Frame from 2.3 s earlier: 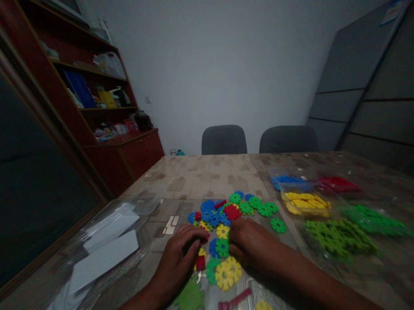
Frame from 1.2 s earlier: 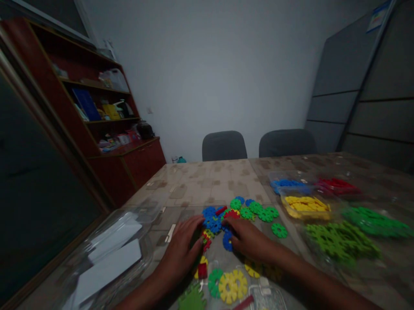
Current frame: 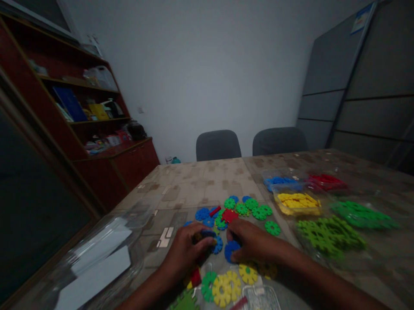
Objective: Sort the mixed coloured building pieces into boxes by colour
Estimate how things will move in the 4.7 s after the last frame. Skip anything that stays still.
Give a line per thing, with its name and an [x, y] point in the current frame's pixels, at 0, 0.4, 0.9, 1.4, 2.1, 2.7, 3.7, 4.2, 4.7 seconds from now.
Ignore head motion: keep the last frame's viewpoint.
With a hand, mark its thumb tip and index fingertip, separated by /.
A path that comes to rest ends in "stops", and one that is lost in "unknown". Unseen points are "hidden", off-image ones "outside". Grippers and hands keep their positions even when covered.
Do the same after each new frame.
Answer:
blue flower-shaped discs: [208, 235] [210, 262] [208, 247] [215, 242] [276, 175] hidden hidden hidden hidden
blue flower-shaped disc: [232, 251] [224, 245] [222, 247] [220, 241] [278, 175] hidden hidden hidden hidden
left hand: [212, 236]/[212, 242] [209, 268]/[203, 277] [206, 249]/[211, 248] [207, 246]/[211, 243] [208, 242]/[214, 244] [203, 229]/[208, 233] [204, 238]/[215, 242] stops
right hand: [234, 261]/[230, 243] [228, 246]/[218, 239] [229, 254]/[225, 244] [226, 249]/[224, 240] [279, 176]/[276, 171] [261, 216]/[250, 210] [252, 265]/[240, 253] [262, 284]/[252, 272] [235, 308]/[220, 274]

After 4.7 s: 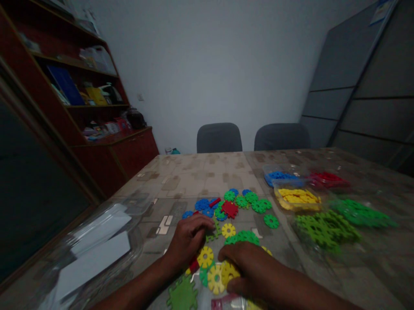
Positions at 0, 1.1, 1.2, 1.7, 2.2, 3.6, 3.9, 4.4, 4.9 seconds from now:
bunch of yellow flower-shaped discs: [224, 276] [232, 261] [232, 267] [231, 274] [281, 191] hidden hidden hidden hidden
bunch of green flower-shaped discs: [243, 239] [243, 239] [243, 239] [243, 239] [243, 239] [243, 239] [241, 235] [241, 233] [235, 232]
left hand: [205, 227]/[214, 233] [204, 229]/[214, 235] [205, 229]/[214, 235] [205, 228]/[214, 235] [204, 227]/[214, 235] [205, 224]/[213, 219] [216, 244]/[225, 244] [217, 247]/[225, 251] [217, 246]/[225, 251]
right hand: [231, 293]/[218, 261] [239, 269]/[226, 256] [240, 275]/[225, 257] [235, 291]/[227, 260] [279, 192]/[275, 188] [263, 250]/[253, 235] [256, 240]/[247, 232] [249, 238]/[245, 235] [237, 236]/[233, 228]

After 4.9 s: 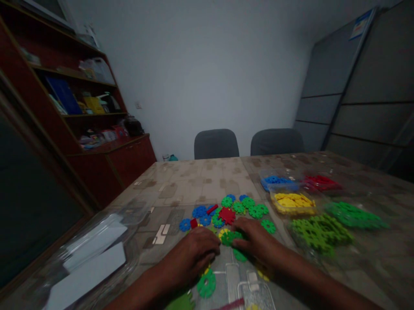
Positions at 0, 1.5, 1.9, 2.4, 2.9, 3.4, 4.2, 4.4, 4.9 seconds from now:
bunch of green flower-shaped discs: [232, 239] [251, 232] [346, 183] hidden hidden hidden hidden hidden hidden
red toothed square piece: [227, 216] [227, 216] [227, 216] [227, 216] [227, 216] [218, 220] [216, 247] [216, 248] [221, 247]
small red bar piece: [212, 209] [212, 209] [212, 209] [212, 209] [212, 209] [212, 209] [212, 209] [209, 222] hidden
cluster of green flower-shaped discs: [253, 208] [253, 208] [253, 208] [253, 208] [246, 204] [232, 215] [239, 262] [243, 268] [243, 268]
left hand: [215, 254]/[222, 259] [213, 253]/[222, 257] [213, 253]/[221, 257] [213, 252]/[222, 257] [199, 228]/[205, 225] [198, 227]/[203, 226] [199, 223]/[205, 213] [200, 222]/[205, 210] [195, 230]/[203, 216]
right hand: [235, 243]/[231, 235] [250, 239]/[246, 231] [333, 182]/[337, 183] [338, 180]/[334, 182] [245, 226]/[241, 206] [238, 223]/[234, 220] [218, 232]/[220, 236] [216, 234]/[209, 219] [223, 229]/[228, 232]

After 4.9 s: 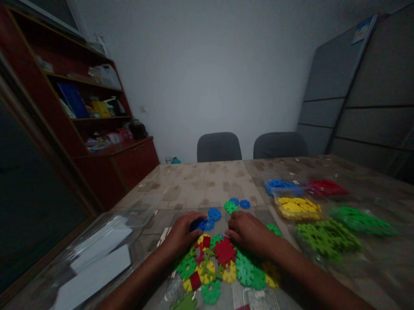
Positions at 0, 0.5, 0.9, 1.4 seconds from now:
red toothed square piece: [225, 251] [228, 285] stops
right hand: [228, 233]/[232, 236] [224, 244]/[227, 249] [224, 250]/[224, 241] [226, 252]/[222, 238]

